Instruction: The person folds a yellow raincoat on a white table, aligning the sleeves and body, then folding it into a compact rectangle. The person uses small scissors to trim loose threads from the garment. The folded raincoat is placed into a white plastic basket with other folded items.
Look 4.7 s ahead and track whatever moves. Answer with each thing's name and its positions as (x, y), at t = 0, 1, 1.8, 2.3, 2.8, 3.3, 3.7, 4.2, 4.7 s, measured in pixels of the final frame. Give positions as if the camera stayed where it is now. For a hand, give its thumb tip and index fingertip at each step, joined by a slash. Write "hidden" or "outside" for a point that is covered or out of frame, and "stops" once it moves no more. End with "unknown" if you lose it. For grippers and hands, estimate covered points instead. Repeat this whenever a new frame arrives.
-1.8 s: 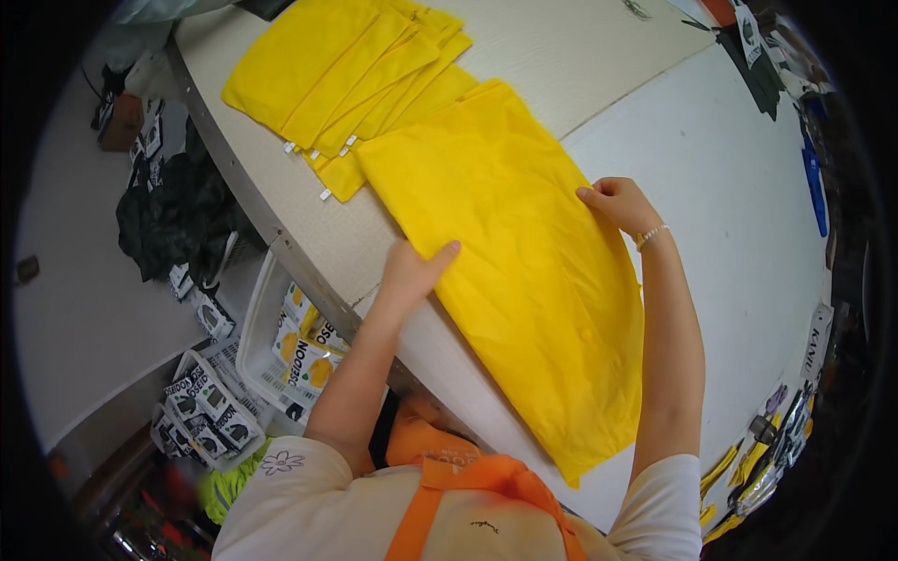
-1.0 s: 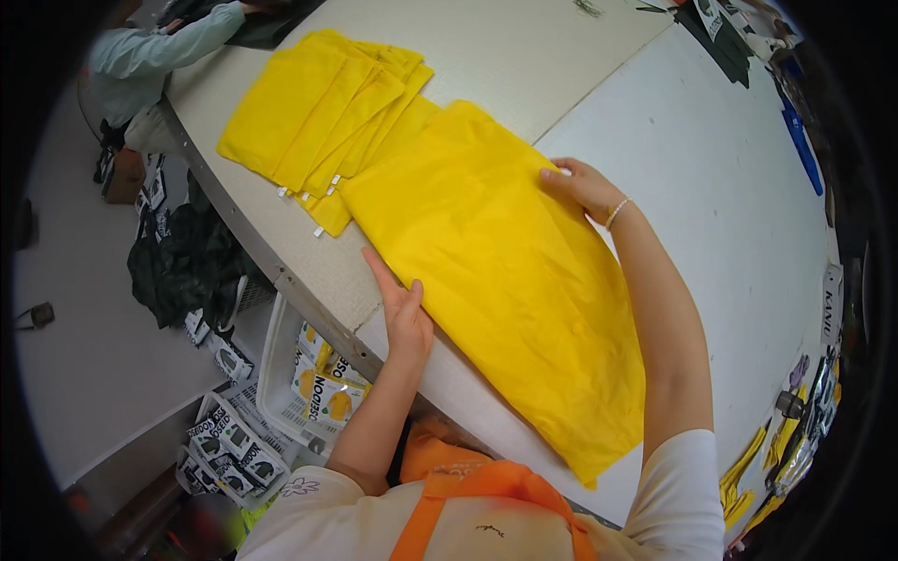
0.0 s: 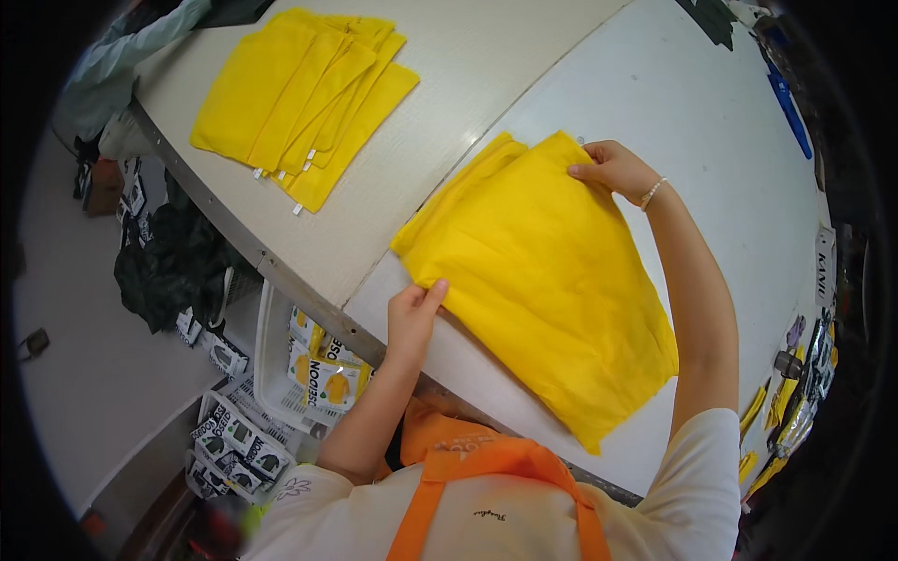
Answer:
yellow raincoat: (540, 280) (530, 280) (548, 297) (565, 316) (566, 311) (559, 302) (554, 297) (554, 278) (540, 263)
left hand: (443, 288)/(439, 277) (497, 285)/(497, 231) (490, 274)/(491, 226) (582, 336)/(600, 289) (583, 320)/(603, 284) (584, 319)/(607, 287) (459, 191)/(399, 161) (451, 191)/(438, 195) (453, 211)/(420, 185)
right hand: (567, 168)/(572, 170) (534, 152)/(551, 151) (588, 210)/(603, 200) (673, 326)/(688, 315) (612, 400)/(645, 379) (645, 354)/(638, 354) (652, 342)/(652, 332) (599, 173)/(597, 170) (584, 161)/(595, 182)

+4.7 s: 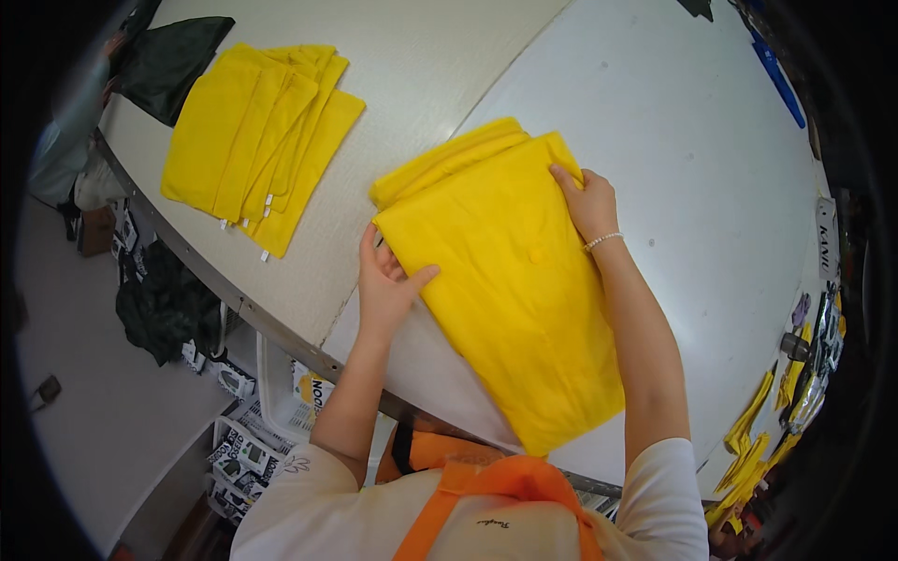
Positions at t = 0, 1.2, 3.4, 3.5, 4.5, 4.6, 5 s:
yellow raincoat: (512, 288) (532, 307) (525, 352) (526, 352) (547, 361) (545, 359) (554, 374)
left hand: (414, 245)/(380, 220) (558, 355)/(578, 311) (544, 384)/(559, 370) (544, 381)/(559, 368) (481, 404)/(463, 374) (491, 411)/(467, 379) (523, 334)/(526, 290)
right hand: (553, 170)/(569, 189) (646, 398)/(656, 387) (520, 277)/(545, 267) (527, 283)/(553, 263) (590, 388)/(609, 382) (589, 385)/(610, 377) (588, 329)/(620, 294)

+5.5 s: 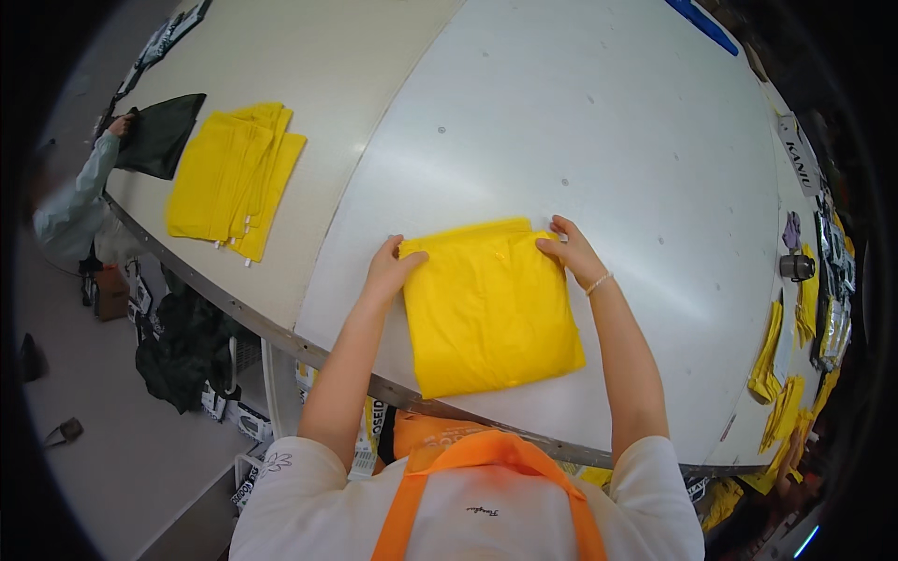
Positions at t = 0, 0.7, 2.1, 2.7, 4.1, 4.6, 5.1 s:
yellow raincoat: (491, 309) (508, 332) (502, 302) (478, 369) (489, 243) (595, 399) (477, 395)
yellow pouch with printed label: (210, 177) (210, 177) (210, 177) (210, 177) (282, 205) (481, 297) (513, 317)
left hand: (421, 253)/(404, 239) (443, 393)/(447, 392) (462, 324)/(419, 286) (431, 406)/(409, 375) (361, 242)/(351, 220) (489, 329)/(489, 324) (483, 334)/(480, 329)
right hand: (537, 241)/(550, 220) (552, 397)/(549, 398) (556, 255)/(582, 252) (510, 392)/(563, 362) (474, 292)/(490, 249) (572, 426)/(581, 406) (497, 435)/(496, 391)

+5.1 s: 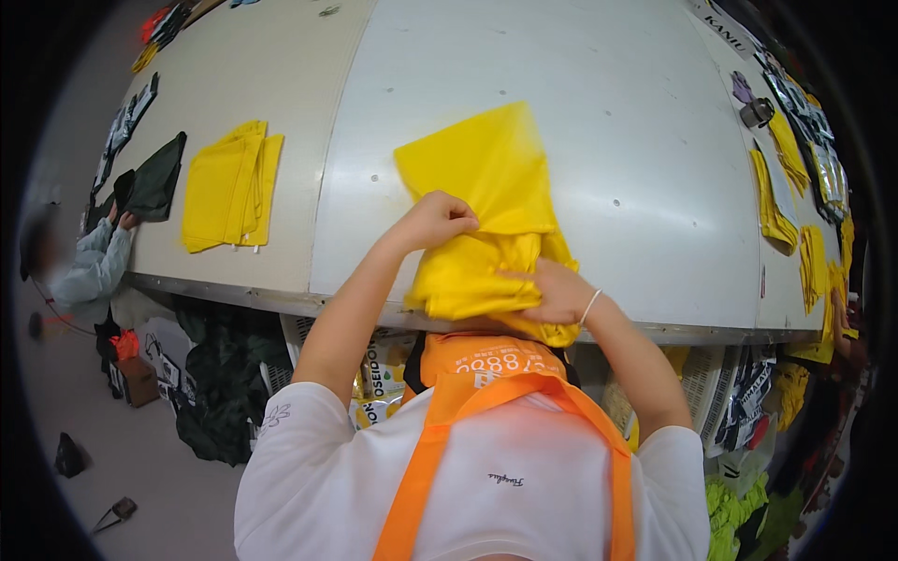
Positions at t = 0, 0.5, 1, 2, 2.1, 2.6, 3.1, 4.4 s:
yellow raincoat: (488, 280) (524, 216) (534, 234) (497, 214) (500, 212) (514, 203) (509, 213) (504, 218)
yellow pouch with printed label: (480, 171) (513, 139) (540, 156) (495, 189) (531, 173) (525, 150) (529, 151) (540, 165)
left hand: (470, 216)/(468, 217) (462, 205)/(465, 213) (470, 224)/(468, 232) (565, 228)/(560, 218) (559, 252)/(564, 233) (493, 237)/(491, 220) (500, 249)/(499, 234) (499, 247)/(502, 232)
right hand: (523, 315)/(505, 272) (532, 247)/(529, 204) (547, 252)/(545, 213) (513, 225)/(512, 199) (512, 210)/(517, 184) (549, 188)/(554, 190) (528, 194)/(524, 195) (516, 219)/(519, 216)

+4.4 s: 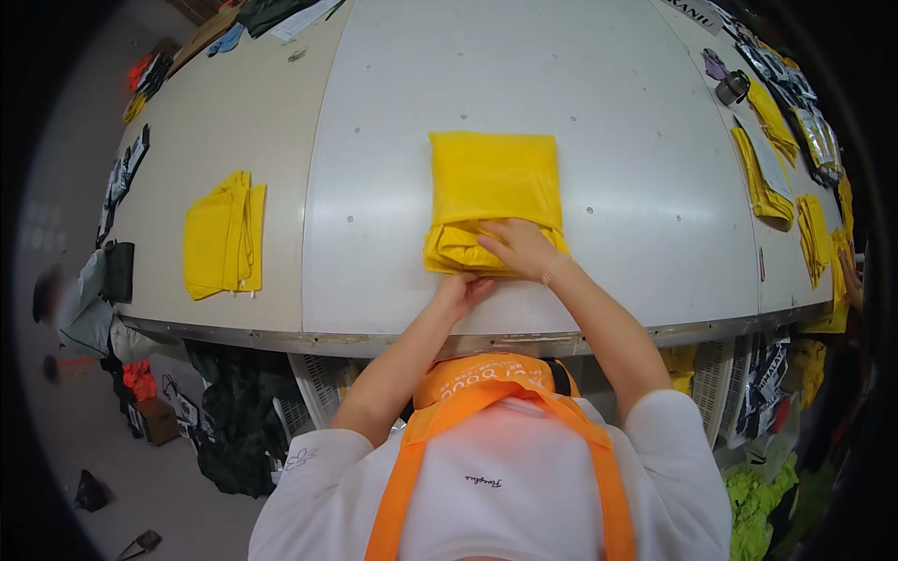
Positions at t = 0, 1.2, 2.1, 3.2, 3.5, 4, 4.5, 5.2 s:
yellow raincoat: (477, 243) (573, 204) hidden hidden hidden hidden hidden hidden
yellow pouch with printed label: (494, 189) (514, 186) (518, 205) (531, 234) (535, 229) (541, 239) (527, 275) (530, 269)
left hand: (477, 271)/(480, 256) (545, 228)/(571, 194) (565, 248)/(577, 236) (566, 311)/(578, 278) (575, 295)/(576, 284) (568, 316)/(587, 295) (579, 264)/(590, 231) (595, 316)/(597, 273)
right hand: (483, 243)/(490, 239) (545, 260)/(544, 252) (519, 300)/(516, 292) (586, 305)/(587, 303) (586, 310)/(589, 307) (585, 316)/(589, 316) (602, 250)/(604, 247) (604, 295)/(609, 299)

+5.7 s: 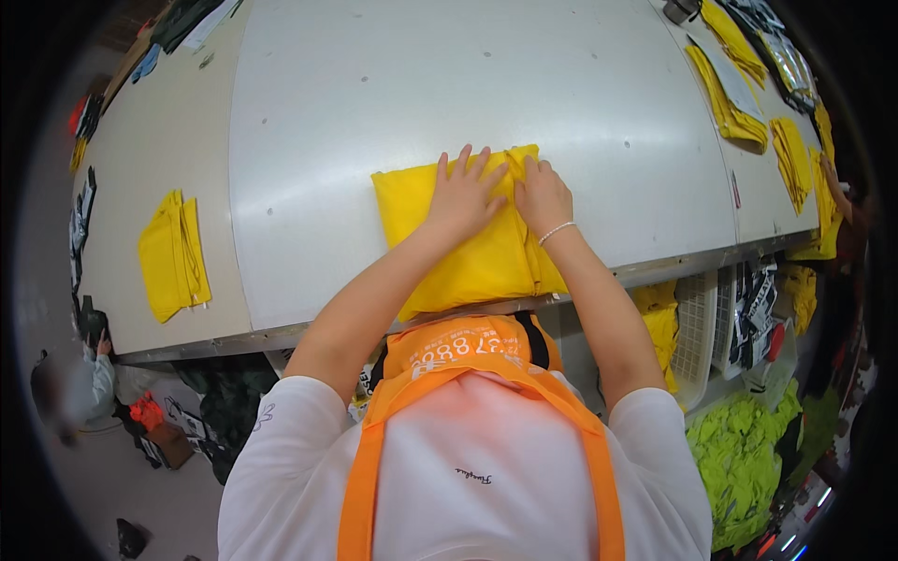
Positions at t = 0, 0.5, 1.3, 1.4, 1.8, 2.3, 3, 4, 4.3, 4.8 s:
yellow pouch with printed label: (466, 236) (477, 237) (470, 229) (488, 214) (485, 234) (359, 425) hidden hidden hidden hidden
crumpled yellow raincoat: (659, 325) (659, 325) (659, 325) (659, 325) (659, 325) (659, 325) (659, 325) (658, 352) (707, 366) (741, 362)
left hand: (501, 200)/(500, 166) (484, 157)/(482, 150) (500, 140)/(492, 144) (529, 153)/(520, 150) (444, 279)/(401, 257) (364, 468)/(350, 482) (567, 297)/(567, 262) (649, 227)/(663, 205) (656, 251)/(679, 228) (676, 399)/(680, 390)
right hand: (524, 183)/(528, 171) (511, 162)/(508, 156) (541, 305)/(543, 298) (558, 288)/(555, 280) (552, 226)/(555, 223) (393, 403)/(379, 370) (597, 382)/(594, 384) (613, 370)/(614, 370) (661, 412)/(662, 403) (737, 420)/(738, 403)

